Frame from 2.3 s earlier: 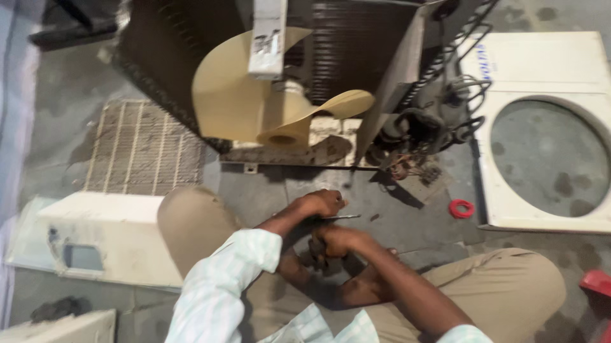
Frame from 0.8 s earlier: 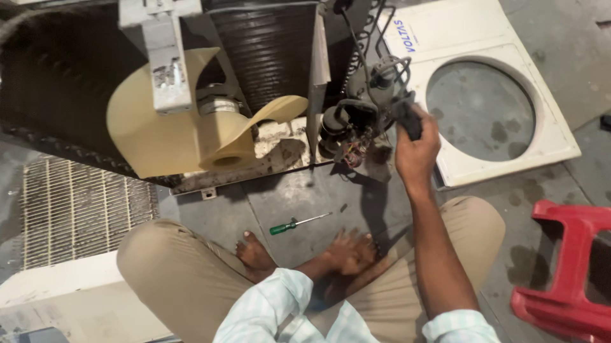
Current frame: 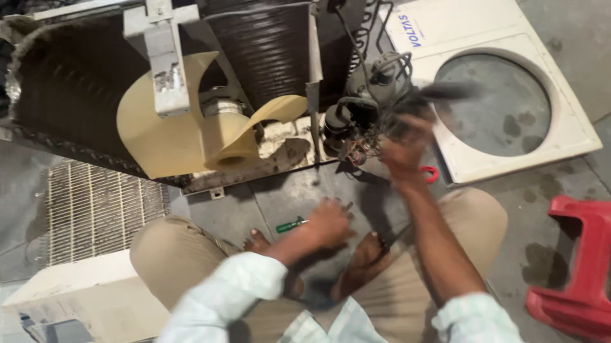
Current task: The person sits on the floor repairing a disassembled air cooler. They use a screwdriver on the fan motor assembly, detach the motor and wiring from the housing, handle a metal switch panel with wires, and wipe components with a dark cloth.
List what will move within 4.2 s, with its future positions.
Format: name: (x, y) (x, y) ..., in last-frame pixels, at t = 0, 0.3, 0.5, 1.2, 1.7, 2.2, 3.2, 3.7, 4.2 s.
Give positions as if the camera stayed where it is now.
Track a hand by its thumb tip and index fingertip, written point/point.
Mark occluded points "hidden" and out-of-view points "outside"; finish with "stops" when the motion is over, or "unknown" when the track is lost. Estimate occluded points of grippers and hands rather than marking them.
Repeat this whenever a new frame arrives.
dark cloth: (430, 99) (320, 156) (403, 64) (338, 77) (307, 83) (341, 113) (389, 81) (358, 136) hidden
green-handled screwdriver: (300, 224) (312, 219) (312, 205) (284, 199) (263, 209) (275, 210) hidden hidden (305, 207)
left hand: (351, 237)/(346, 221) (314, 212)/(305, 197) (310, 198)/(303, 182) (287, 202)/(282, 189) (284, 210)/(280, 195) (291, 215)/(288, 200) (309, 220)/(306, 203) stops
right hand: (388, 137)/(406, 119) (336, 159)/(327, 145) (387, 94)/(396, 81) (298, 100)/(295, 94) (314, 97)/(310, 78) (342, 134)/(349, 121) (405, 128)/(410, 112) (372, 155)/(366, 147) (490, 160)/(515, 129)

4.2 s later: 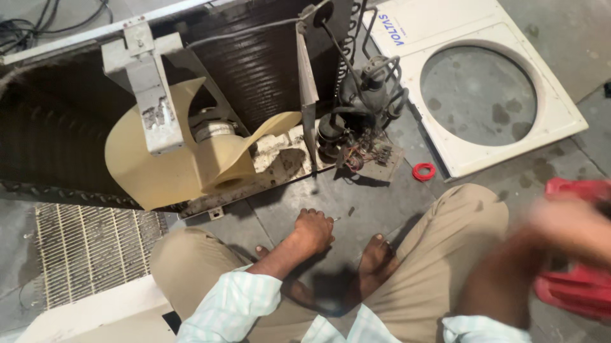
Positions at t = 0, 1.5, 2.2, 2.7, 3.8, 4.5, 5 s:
dark cloth: hidden hidden hidden (368, 195) outside (487, 210) (392, 196)
green-handled screwdriver: (325, 223) hidden (351, 230) (348, 240) (357, 245) (354, 246) (344, 253)
left hand: (332, 241)/(325, 223) (360, 234)/(359, 217) (353, 249)/(347, 235) (347, 248)/(340, 230) (360, 245)/(351, 228) (358, 250)/(351, 230) (354, 247)/(342, 231)
right hand: (556, 203)/(585, 177) (516, 233)/outside outside (394, 195)/(383, 173) (601, 227)/outside outside (431, 208)/(421, 186)

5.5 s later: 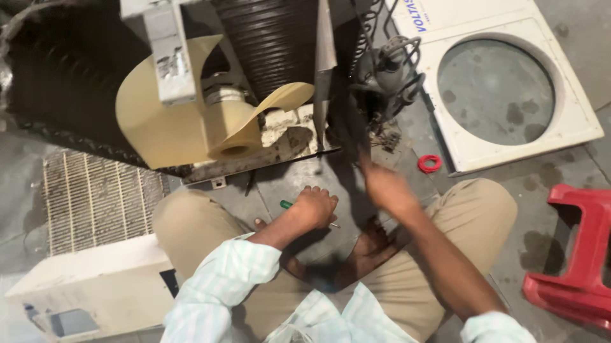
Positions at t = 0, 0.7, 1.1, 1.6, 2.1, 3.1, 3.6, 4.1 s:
dark cloth: (349, 129) (425, 181) (443, 123) (299, 252) (303, 246) (311, 233) (381, 212) (509, 172)
green-handled screwdriver: (309, 214) (291, 209) (289, 209) (284, 203) (302, 217) (305, 222) (307, 224) (296, 221)
left hand: (332, 218)/(329, 204) (317, 217)/(313, 201) (310, 205)/(304, 188) (312, 215)/(308, 196) (314, 207)/(321, 169) (315, 197)/(311, 182) (317, 210)/(314, 190) (303, 204)/(298, 187)
right hand: (383, 198)/(382, 190) (350, 181)/(354, 170) (430, 173)/(436, 168) (317, 219)/(312, 212) (468, 250)/(490, 236) (319, 199)/(314, 191) (540, 304)/(573, 287) (468, 213)/(473, 200)

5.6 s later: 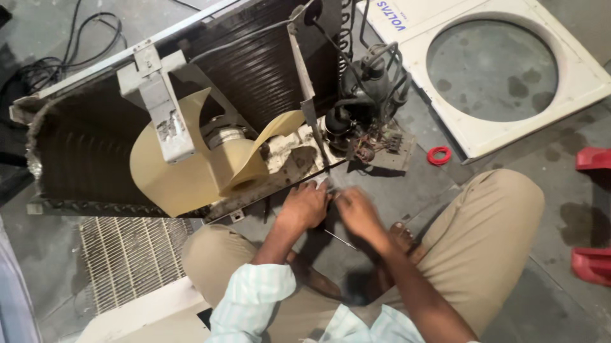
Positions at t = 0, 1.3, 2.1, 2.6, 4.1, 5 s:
dark cloth: (336, 198) (365, 128) (337, 135) (354, 123) (338, 121) (345, 132)
left hand: (330, 200)/(325, 181) (334, 213)/(327, 201) (337, 223)/(328, 209) (340, 220)/(330, 207) (334, 221)/(327, 208) (330, 228)/(323, 213)
right hand: (343, 202)/(346, 200) (365, 131)/(365, 134) (343, 151)/(343, 147) (357, 141)/(355, 125) (342, 132)/(347, 115) (336, 138)/(339, 134)

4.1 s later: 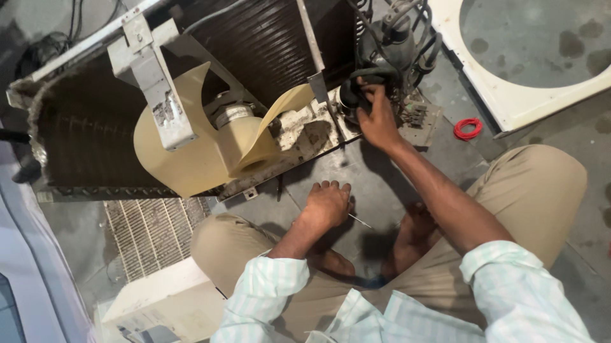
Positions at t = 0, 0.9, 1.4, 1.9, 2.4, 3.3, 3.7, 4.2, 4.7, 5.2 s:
dark cloth: (355, 95) (363, 108) (345, 90) (381, 161) (416, 180) (376, 78) (373, 77) (370, 77) (440, 157) outside
left hand: (350, 206)/(342, 192) (345, 213)/(338, 197) (341, 211)/(334, 196) (350, 175)/(351, 166) (376, 97)/(355, 83) (362, 102)/(352, 74) (384, 119)/(380, 112) (375, 124)/(356, 97) (380, 124)/(352, 95) (387, 128)/(354, 95)
right hand: (360, 108)/(366, 88) (353, 116)/(356, 111) (333, 121)/(323, 105) (389, 153)/(368, 141) (421, 177)/(399, 162) (387, 70)/(386, 47) (344, 82)/(343, 78) (393, 89)/(372, 69) (423, 141)/(427, 135) outside

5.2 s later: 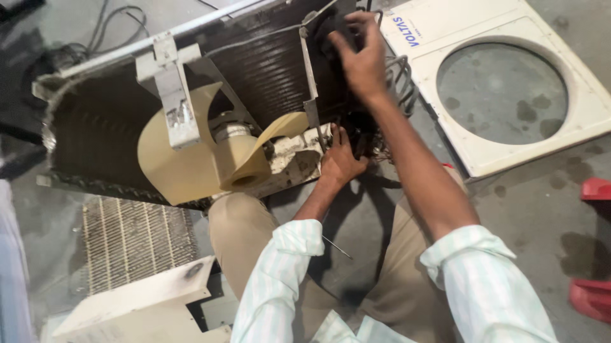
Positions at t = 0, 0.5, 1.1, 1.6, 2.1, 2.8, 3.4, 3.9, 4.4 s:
dark cloth: (344, 36) (356, 63) (388, 92) (429, 178) (572, 257) (607, 223) outside (359, 203) outside
left hand: (365, 157)/(339, 127) (363, 161)/(341, 127) (363, 163)/(345, 127) (362, 163)/(342, 130) (360, 168)/(340, 131) (361, 166)/(341, 130) (354, 165)/(345, 128) stops
right hand: (331, 37)/(349, 24) (352, 69)/(360, 55) (392, 104)/(392, 90) (427, 157)/(428, 153) (562, 175)/(582, 159) unknown

